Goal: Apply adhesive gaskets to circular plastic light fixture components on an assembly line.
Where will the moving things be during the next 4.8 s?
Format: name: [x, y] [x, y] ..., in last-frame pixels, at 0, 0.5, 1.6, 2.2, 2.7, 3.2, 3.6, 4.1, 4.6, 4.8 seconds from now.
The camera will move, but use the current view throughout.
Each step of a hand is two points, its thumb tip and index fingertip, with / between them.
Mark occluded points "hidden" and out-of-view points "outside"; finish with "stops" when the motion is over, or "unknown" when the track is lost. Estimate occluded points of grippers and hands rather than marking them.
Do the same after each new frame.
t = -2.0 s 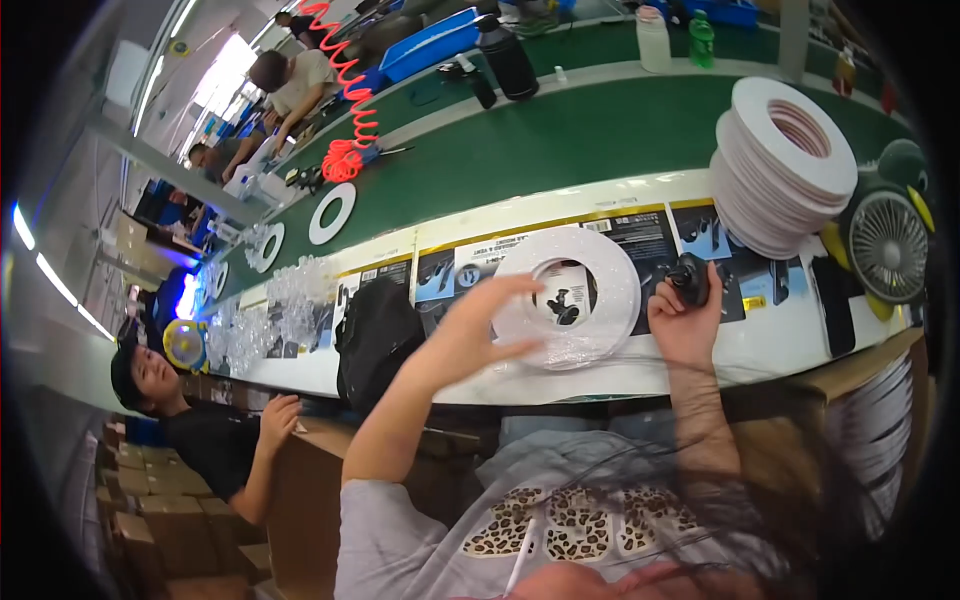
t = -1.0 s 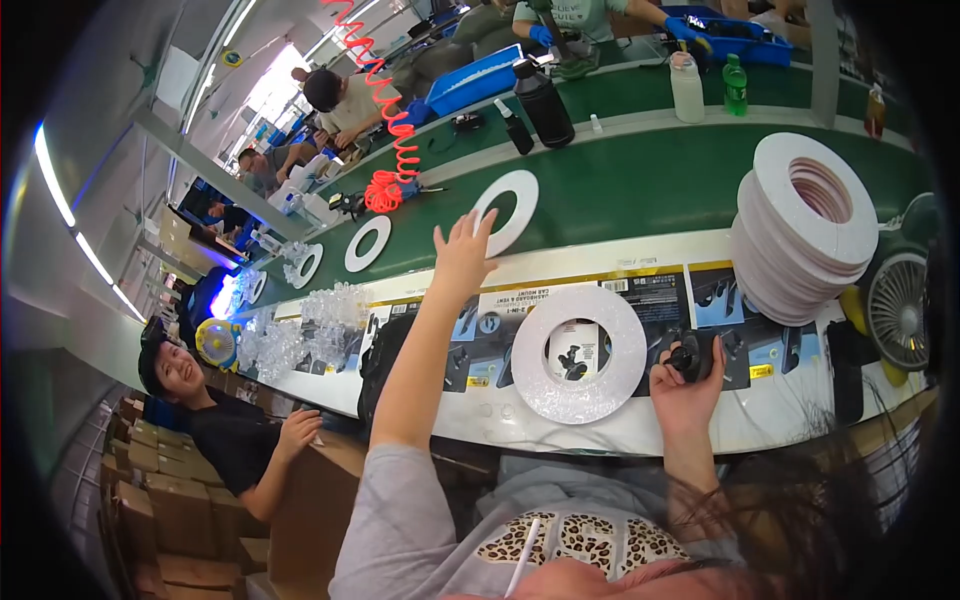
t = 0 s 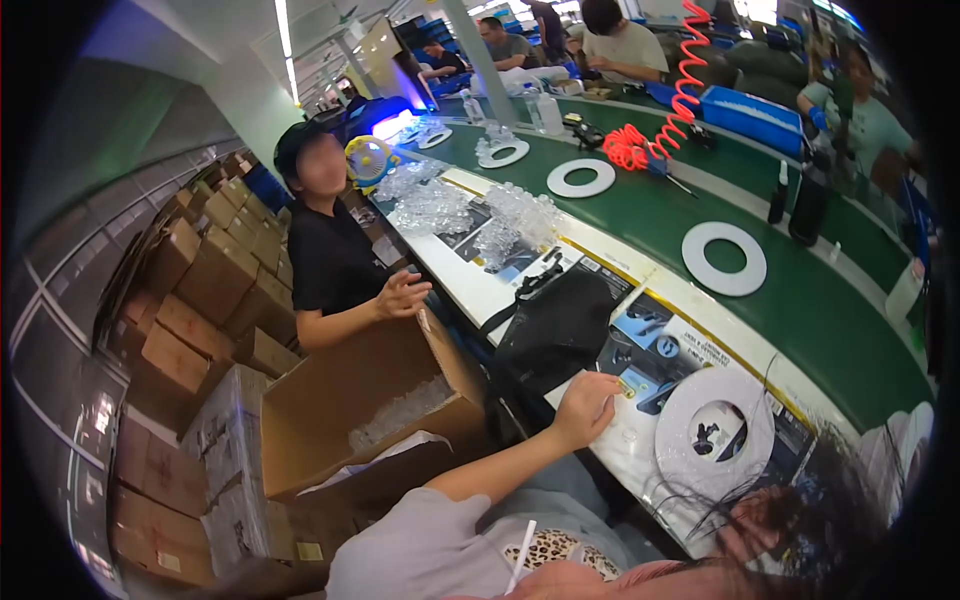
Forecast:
black glue squeeze bottle: hidden hidden [797, 475] [788, 490] [816, 452] [825, 429] [814, 437] [802, 433] stops
left hand: [608, 397]/[619, 390] [622, 397]/[627, 383] [619, 386]/[624, 367] [615, 388]/[624, 369] [660, 328]/[668, 304] [701, 308]/[709, 285] [702, 317]/[711, 302] stops
right hand: [800, 505]/[790, 487] [809, 493]/[799, 471] [816, 485]/[790, 476] [808, 494]/[792, 487] [840, 457]/[832, 448] [849, 424]/[849, 399] [816, 423]/[824, 411] [794, 417]/[805, 407] [797, 420]/[802, 413] [803, 426]/[800, 418]

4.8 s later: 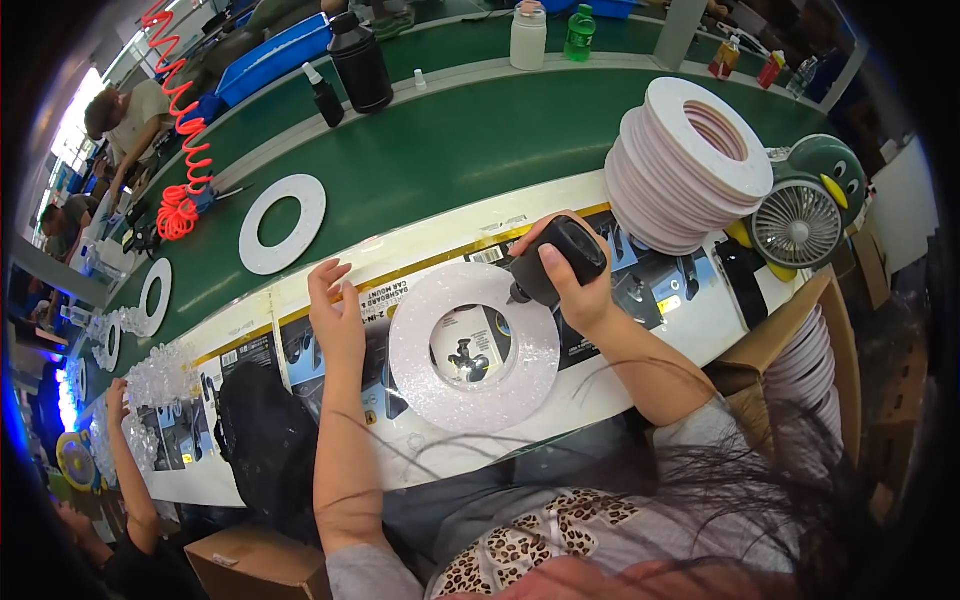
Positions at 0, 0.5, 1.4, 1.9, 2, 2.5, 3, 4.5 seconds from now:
black glue squeeze bottle: [555, 261] [565, 260] [548, 260] [546, 263] [545, 263] [545, 261] [555, 254] [558, 239]
right hand: [541, 251]/[529, 246] [557, 247]/[543, 251] [524, 261]/[520, 240] [521, 261]/[519, 242] [519, 261]/[517, 242] [518, 259]/[514, 243] [529, 251]/[527, 232] [533, 230]/[532, 218]

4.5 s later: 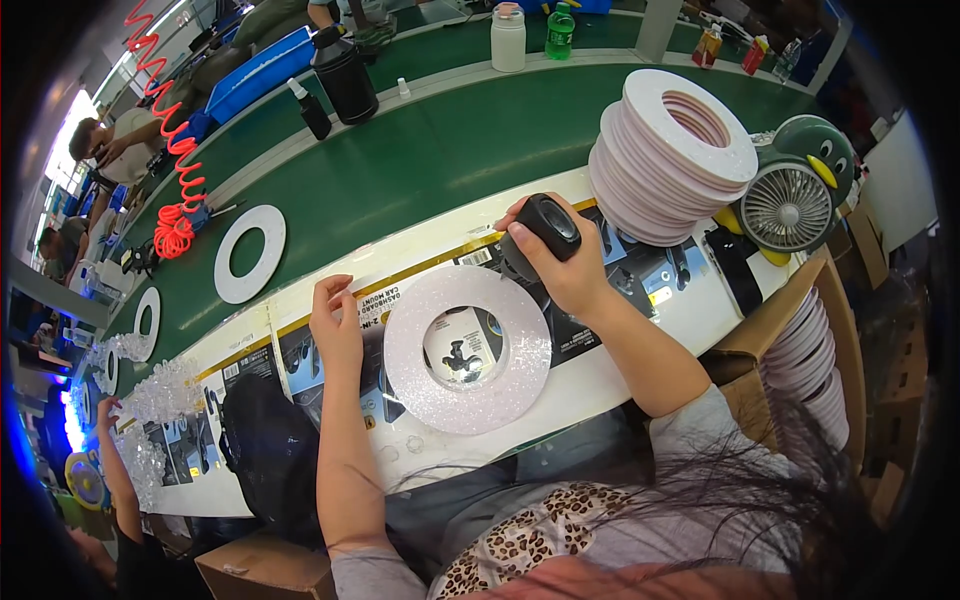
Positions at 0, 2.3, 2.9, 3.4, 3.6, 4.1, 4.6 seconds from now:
black glue squeeze bottle: [540, 237] [543, 236] [542, 223] [534, 226] [531, 230] [516, 247] [511, 251]
right hand: [514, 229]/[514, 218] [520, 228]/[520, 223] [543, 192]/[543, 189] [537, 195]/[525, 186] [520, 223]/[512, 191] [502, 246]/[489, 218] [497, 254]/[484, 226]

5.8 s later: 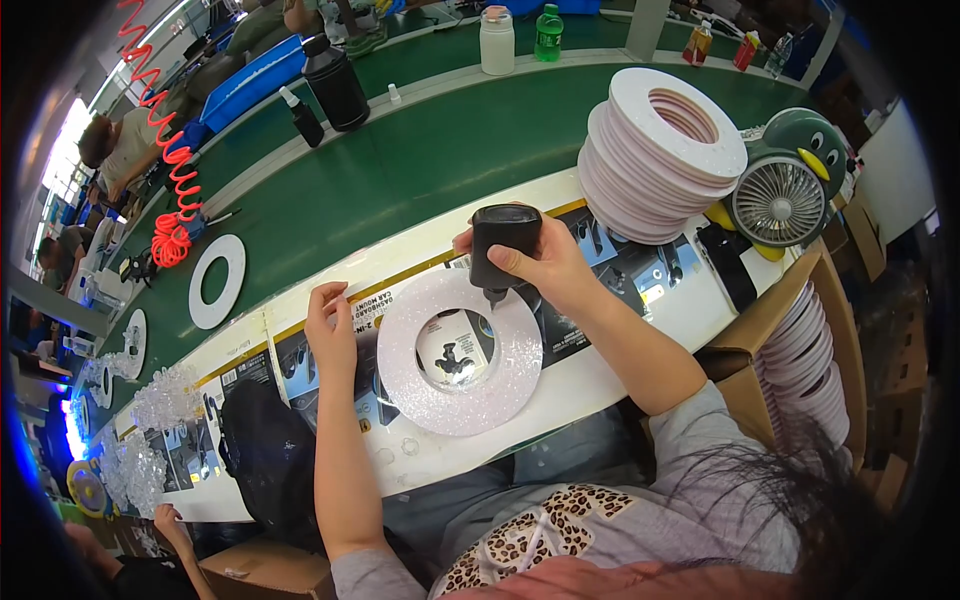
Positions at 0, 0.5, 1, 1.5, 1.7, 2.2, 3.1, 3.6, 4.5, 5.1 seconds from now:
black glue squeeze bottle: [502, 250] [501, 267] [497, 272] [498, 272] [498, 272] [498, 271] [490, 289] [490, 290] [488, 292] [502, 278]
right hand: [487, 252]/[477, 224] [489, 261]/[472, 239] [481, 267]/[469, 253] [481, 266]/[469, 253] [481, 266]/[469, 253] [483, 264]/[471, 248] [478, 289]/[460, 270] unknown

